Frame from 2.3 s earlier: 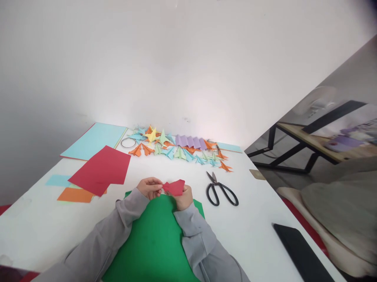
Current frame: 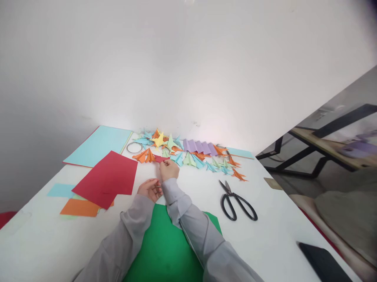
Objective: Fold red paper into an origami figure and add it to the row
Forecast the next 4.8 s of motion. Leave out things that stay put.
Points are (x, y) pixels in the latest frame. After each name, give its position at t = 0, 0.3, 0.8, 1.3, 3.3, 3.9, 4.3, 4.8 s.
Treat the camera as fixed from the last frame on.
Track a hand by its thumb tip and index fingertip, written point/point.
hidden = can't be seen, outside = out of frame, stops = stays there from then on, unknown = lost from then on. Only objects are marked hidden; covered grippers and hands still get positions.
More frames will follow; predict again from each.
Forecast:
small red paper sheet: (123, 178) (123, 178) (123, 178) (123, 178) (133, 166) (181, 188) (184, 184) (180, 187)
left hand: (157, 180)/(157, 180) (156, 180)/(157, 180) (156, 180)/(157, 180) (155, 180)/(157, 179) (133, 181)/(133, 172) (172, 197)/(178, 195) (164, 185)/(166, 175) (173, 194)/(175, 189)
right hand: (163, 162)/(161, 163) (163, 161)/(161, 162) (163, 162)/(161, 163) (164, 163)/(163, 163) (181, 195)/(181, 183) (188, 198)/(184, 187) (195, 195)/(190, 186) (188, 197)/(187, 185)

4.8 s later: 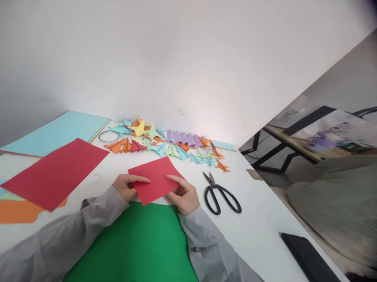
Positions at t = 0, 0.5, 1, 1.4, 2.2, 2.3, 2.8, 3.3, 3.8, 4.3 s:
left hand: (146, 187)/(150, 181) (146, 186)/(146, 184) (147, 177)/(143, 179) (149, 180)/(145, 187) (148, 186)/(141, 189) (147, 185)/(139, 189) (160, 211)/(160, 191) stops
right hand: (165, 190)/(166, 176) (162, 194)/(167, 178) (168, 187)/(170, 186) (168, 186)/(169, 180) (165, 185)/(166, 193) (164, 182)/(167, 192) (164, 180)/(169, 190) (165, 182)/(166, 175) stops

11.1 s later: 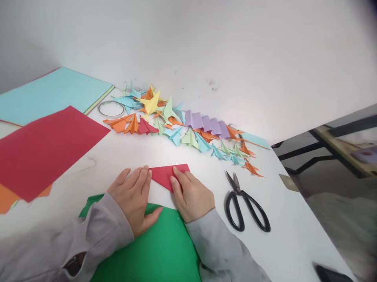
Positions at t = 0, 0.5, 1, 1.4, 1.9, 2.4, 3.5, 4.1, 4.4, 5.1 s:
left hand: (158, 203)/(153, 172) (156, 199)/(142, 167) (166, 219)/(156, 182) (163, 213)/(157, 180) (162, 210)/(158, 179) (162, 210)/(159, 180) (165, 214)/(164, 179) (179, 240)/(176, 192) (183, 242)/(177, 193) (195, 258)/(186, 200)
right hand: (173, 177)/(173, 167) (173, 176)/(173, 167) (173, 178)/(173, 167) (174, 178)/(174, 167) (175, 180)/(175, 167) (174, 180)/(176, 166) (171, 177)/(174, 166) (175, 172)/(171, 167) (176, 171)/(175, 176) (178, 169)/(175, 176)

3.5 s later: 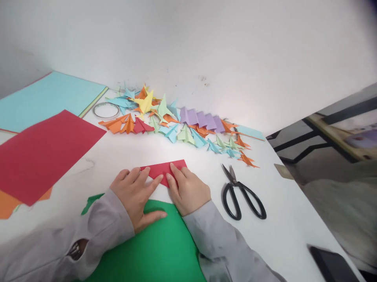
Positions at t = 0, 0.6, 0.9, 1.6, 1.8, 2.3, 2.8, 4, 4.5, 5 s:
small red paper sheet: (164, 171) (163, 173) (165, 174) (167, 173) (166, 173) (164, 172) (165, 173) (165, 162) (165, 164) (168, 163)
left hand: (164, 209)/(161, 176) (178, 233)/(173, 188) (182, 234)/(175, 188) (194, 248)/(184, 194) (195, 249)/(187, 199) (167, 210)/(149, 168) (153, 182)/(155, 174) (148, 168)/(152, 169) (158, 177)/(158, 176) (155, 174)/(155, 174)
right hand: (169, 174)/(171, 163) (171, 169)/(168, 164) (173, 167)/(173, 173) (174, 166)/(173, 173) (174, 167)/(172, 172) (171, 174)/(170, 162) (171, 174)/(169, 162) (179, 174)/(181, 177) (168, 175)/(166, 174) (171, 174)/(169, 175)

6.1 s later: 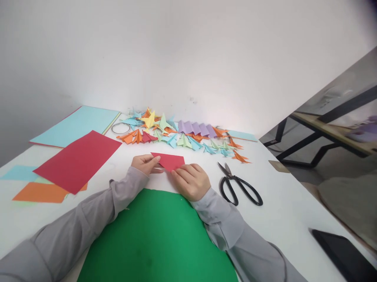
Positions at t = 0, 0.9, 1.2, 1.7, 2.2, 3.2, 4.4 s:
small red paper sheet: (170, 161) (173, 211) (165, 212) (165, 212) (166, 212) (164, 209) (163, 210)
left hand: (164, 156)/(162, 160) (168, 166)/(162, 171) (171, 169)/(168, 172) (172, 169)/(168, 170) (171, 168)/(168, 170) (170, 167)/(167, 171) (172, 172)/(167, 169)
right hand: (174, 174)/(172, 175) (183, 165)/(175, 178) (166, 178)/(170, 184) (166, 180)/(169, 182) (165, 181)/(168, 182) (166, 178)/(168, 181) (164, 181)/(167, 182)

